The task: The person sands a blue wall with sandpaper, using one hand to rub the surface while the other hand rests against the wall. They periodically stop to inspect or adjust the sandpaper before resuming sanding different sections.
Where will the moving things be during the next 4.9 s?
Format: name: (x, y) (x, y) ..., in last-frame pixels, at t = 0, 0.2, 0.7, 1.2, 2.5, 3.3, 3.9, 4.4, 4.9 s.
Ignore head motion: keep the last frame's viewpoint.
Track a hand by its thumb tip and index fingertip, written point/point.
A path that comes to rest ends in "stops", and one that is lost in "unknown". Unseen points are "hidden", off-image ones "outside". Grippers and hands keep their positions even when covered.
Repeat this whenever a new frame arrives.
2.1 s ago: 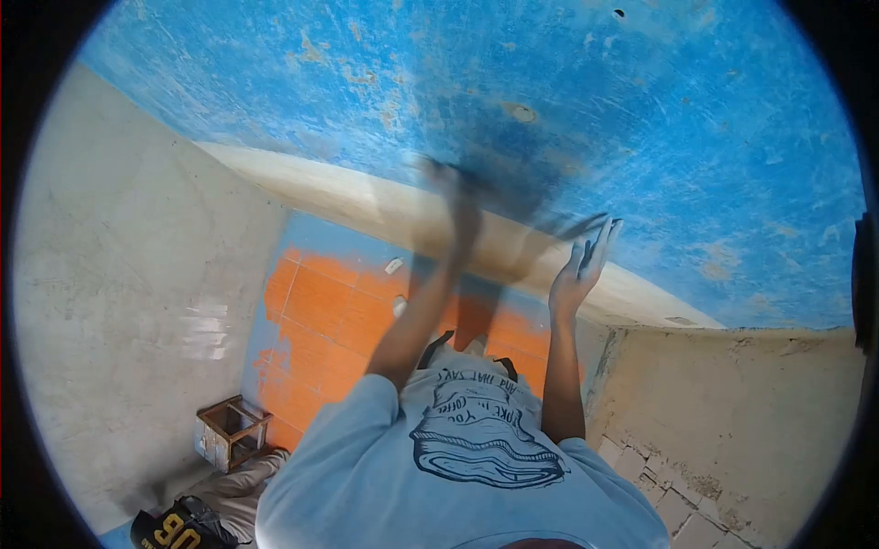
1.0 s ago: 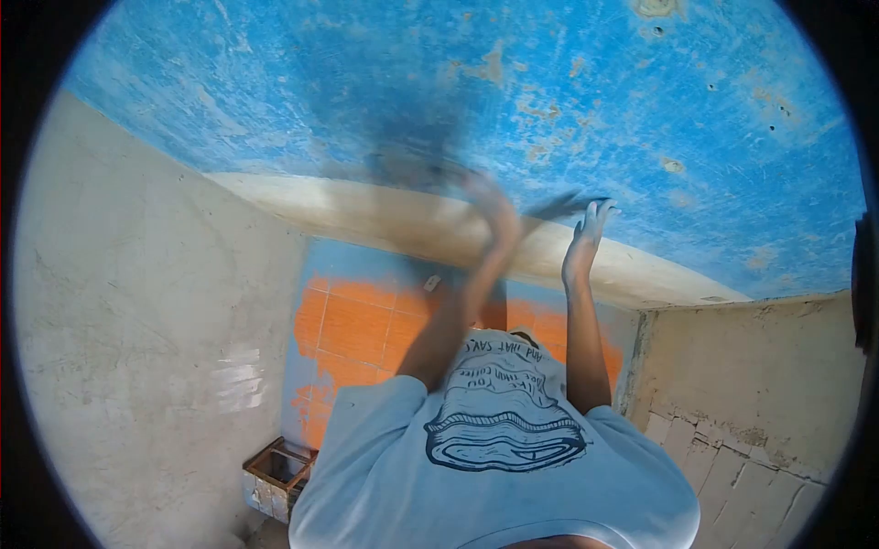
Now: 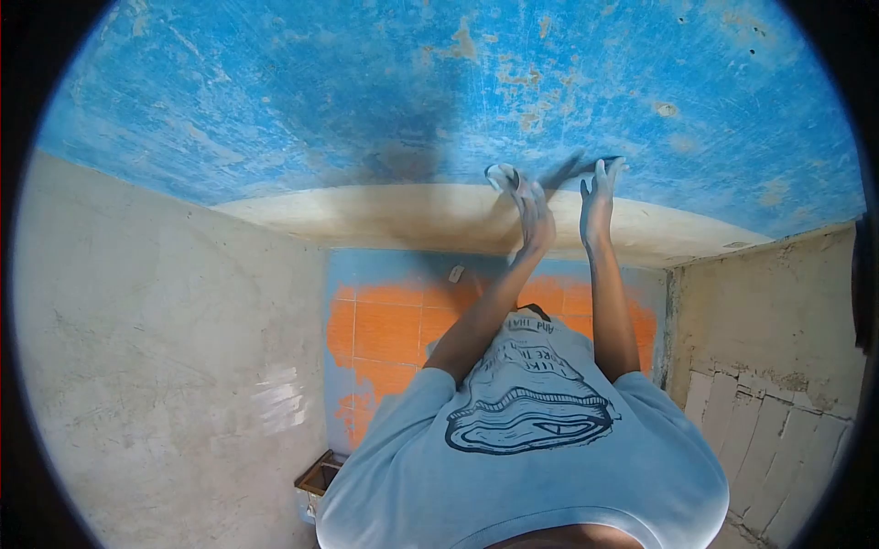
folded sandpaper sheet: (501, 176) (389, 166) (448, 164) (466, 167) (584, 302) (397, 331) (401, 201) (357, 172) (358, 172)
left hand: (510, 183)/(482, 170) (426, 157)/(405, 155) (480, 154)/(450, 154) (500, 161)/(474, 157) (569, 293)/(561, 282) (382, 329)/(377, 330) (291, 263)/(300, 258) (258, 183)/(251, 180) (268, 180)/(252, 179)
right hand: (602, 163)/(623, 159) (621, 182)/(632, 169) (674, 186)/(681, 179) (682, 187)/(683, 176) (604, 304)/(594, 290) (402, 324)/(393, 319) (396, 202)/(390, 202) (335, 172)/(357, 161) (342, 178)/(363, 162)

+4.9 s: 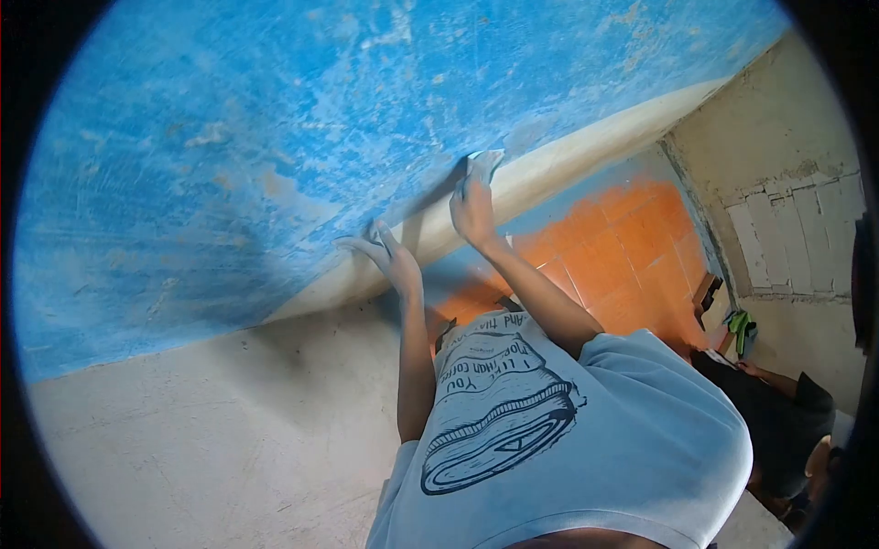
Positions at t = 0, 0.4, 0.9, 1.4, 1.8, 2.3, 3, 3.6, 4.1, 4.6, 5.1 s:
folded sandpaper sheet: (485, 165) (524, 148) (475, 163) (520, 153) (525, 151) (483, 164) (536, 144) (515, 143) (563, 98) (671, 43) (631, 22)
left hand: (379, 224)/(338, 241) (380, 215)/(338, 241) (387, 202)/(337, 238) (371, 214)/(316, 248) (369, 215)/(317, 249) (367, 216)/(320, 247) (374, 223)/(329, 248) (395, 212)/(347, 234) (438, 189)/(390, 210) (490, 146)/(419, 165) (528, 127)/(461, 122)
right hand: (467, 179)/(484, 152) (480, 174)/(495, 144) (461, 190)/(478, 153) (473, 186)/(483, 150) (489, 166)/(504, 144) (465, 172)/(461, 166) (495, 153)/(518, 136) (504, 143)/(525, 126) (551, 114)/(563, 84) (627, 52)/(640, 30) (643, 30)/(649, 1)

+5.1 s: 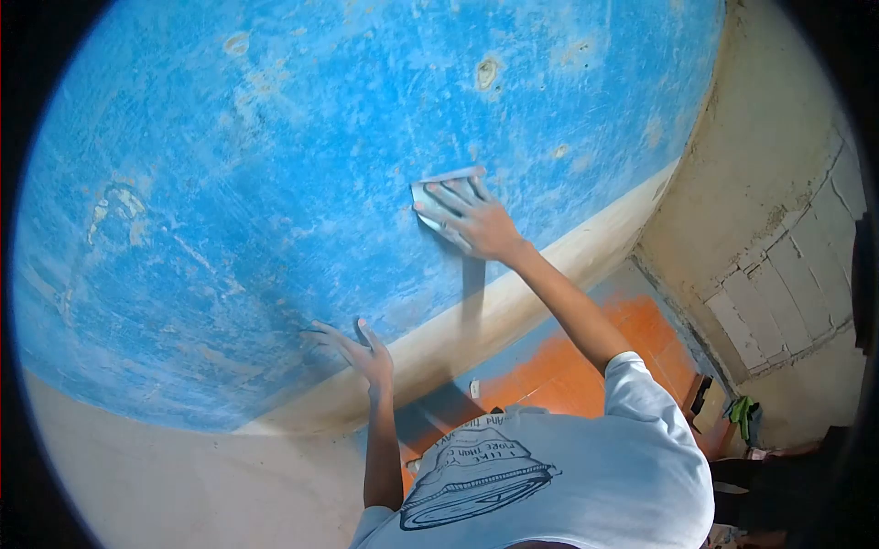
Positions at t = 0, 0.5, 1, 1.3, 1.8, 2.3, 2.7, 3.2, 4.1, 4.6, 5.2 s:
folded sandpaper sheet: (442, 196) (523, 78) (492, 89) (405, 213) (473, 433) (529, 420) (631, 369) (614, 337) (454, 209) (496, 189) (384, 269)
left hand: (361, 320)/(312, 322) (359, 301)/(305, 300) (356, 318)/(311, 306) (369, 356)/(329, 340) (447, 445)/(432, 426) (533, 443)/(532, 432) (640, 372)/(630, 354) (617, 339)/(611, 331) (486, 193)/(450, 190) (502, 184)/(467, 186) (412, 240)/(374, 249)
right hand: (462, 196)/(455, 163) (478, 118)/(477, 79) (480, 127)/(470, 90) (421, 246)/(405, 224) (487, 419)/(488, 415) (547, 418)/(542, 418) (641, 368)/(632, 376) (651, 330)/(641, 337) (574, 163)/(580, 130) (562, 173)/(570, 137) (560, 189)/(566, 148)

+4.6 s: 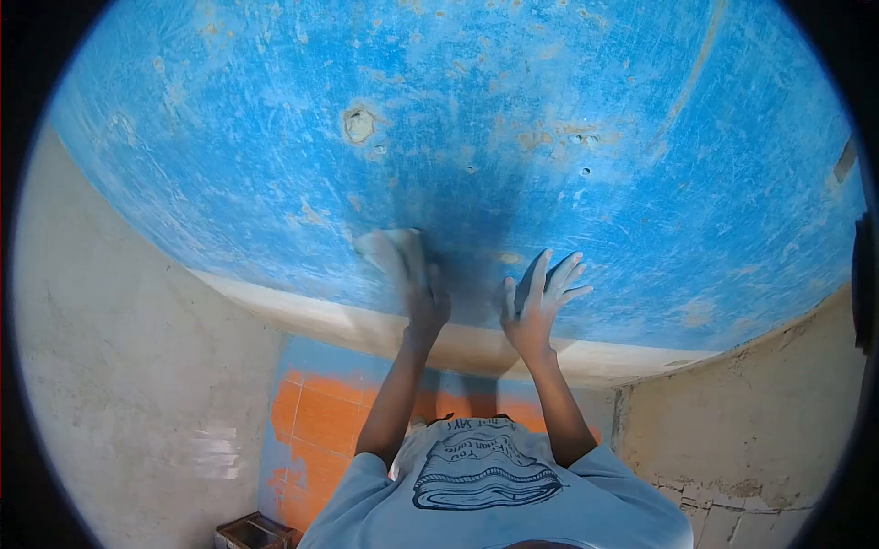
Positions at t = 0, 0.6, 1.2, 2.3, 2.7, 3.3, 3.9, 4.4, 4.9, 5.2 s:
folded sandpaper sheet: (389, 250) (269, 250) (285, 247) (303, 254) (373, 279) (346, 279) (440, 259) (546, 301) (501, 294) (382, 285)
left hand: (400, 250)/(358, 230) (304, 242)/(276, 229) (311, 251)/(288, 232) (330, 259)/(307, 246) (369, 284)/(350, 260) (388, 278)/(377, 258) (479, 282)/(458, 266) (535, 303)/(510, 277) (502, 304)/(489, 277) (392, 294)/(379, 282)
right hand: (509, 281)/(547, 250) (466, 297)/(507, 261) (416, 284)/(458, 254) (424, 296)/(460, 263) (444, 306)/(476, 274) (589, 299)/(624, 277) (612, 318)/(640, 291) (617, 325)/(646, 298) (593, 333)/(617, 303) (550, 336)/(585, 308)

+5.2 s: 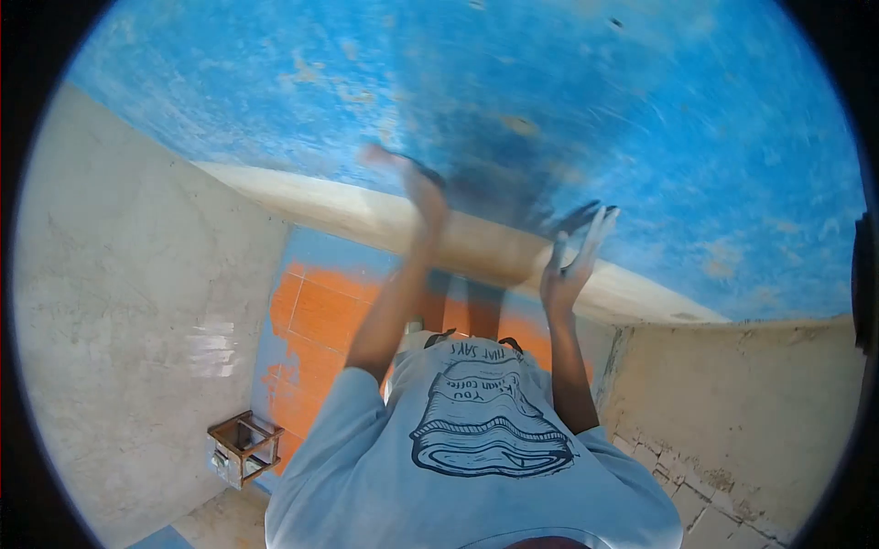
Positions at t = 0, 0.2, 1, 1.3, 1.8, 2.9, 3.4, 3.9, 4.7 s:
folded sandpaper sheet: (383, 159) (408, 174) (326, 159) (268, 163) (358, 272) (257, 313) (223, 262) (258, 169) (242, 154)
left hand: (392, 168)/(380, 158) (408, 179)/(391, 164) (315, 160)/(323, 151) (287, 153)/(299, 146) (345, 276)/(359, 266) (209, 319)/(226, 308) (180, 282)/(200, 278) (164, 203)/(180, 196) (193, 132)/(165, 122)
right hand: (561, 231)/(604, 208) (492, 209)/(531, 176) (386, 175)/(425, 143) (402, 204)/(434, 173) (380, 284)/(383, 266) (253, 317)/(255, 308) (219, 275)/(222, 253) (249, 178)/(249, 158) (250, 166)/(243, 138)

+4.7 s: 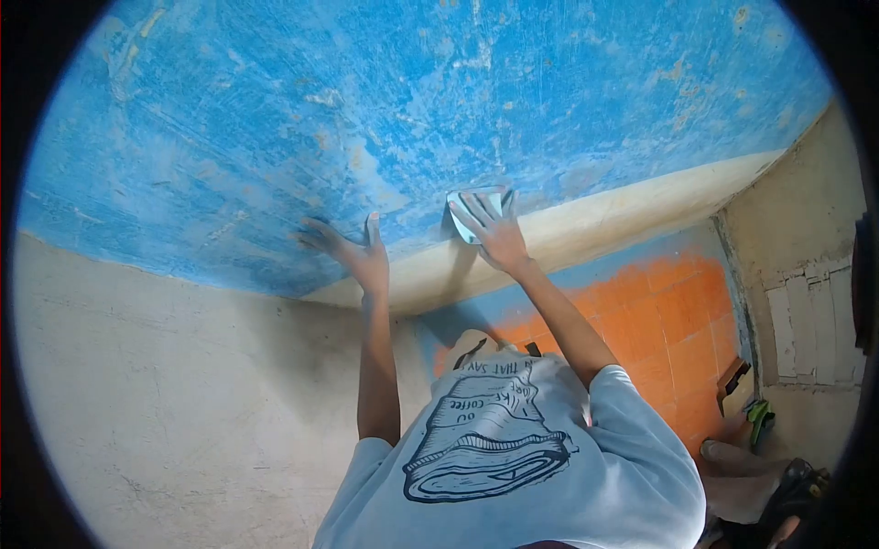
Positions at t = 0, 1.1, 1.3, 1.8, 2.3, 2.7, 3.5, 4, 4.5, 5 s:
folded sandpaper sheet: (475, 211) (532, 189) (487, 204) (471, 204) (455, 208) (527, 174) (532, 131) (547, 37) outside (226, 116)
left hand: (376, 213)/(304, 220) (381, 221)/(309, 223) (383, 219)/(309, 221) (386, 221)/(313, 221) (387, 228)/(314, 223) (387, 231)/(313, 224) (383, 222)/(317, 222) (335, 231)/(279, 223) (201, 168)/(155, 154) (205, 173)/(152, 155)
right hand: (486, 224)/(480, 186) (484, 214)/(496, 180) (489, 222)/(494, 185) (488, 213)/(489, 183) (472, 217)/(469, 190) (483, 197)/(496, 162) (496, 165)/(510, 135) (502, 100)/(495, 42) (351, 2)/outside (264, 110)/(212, 80)

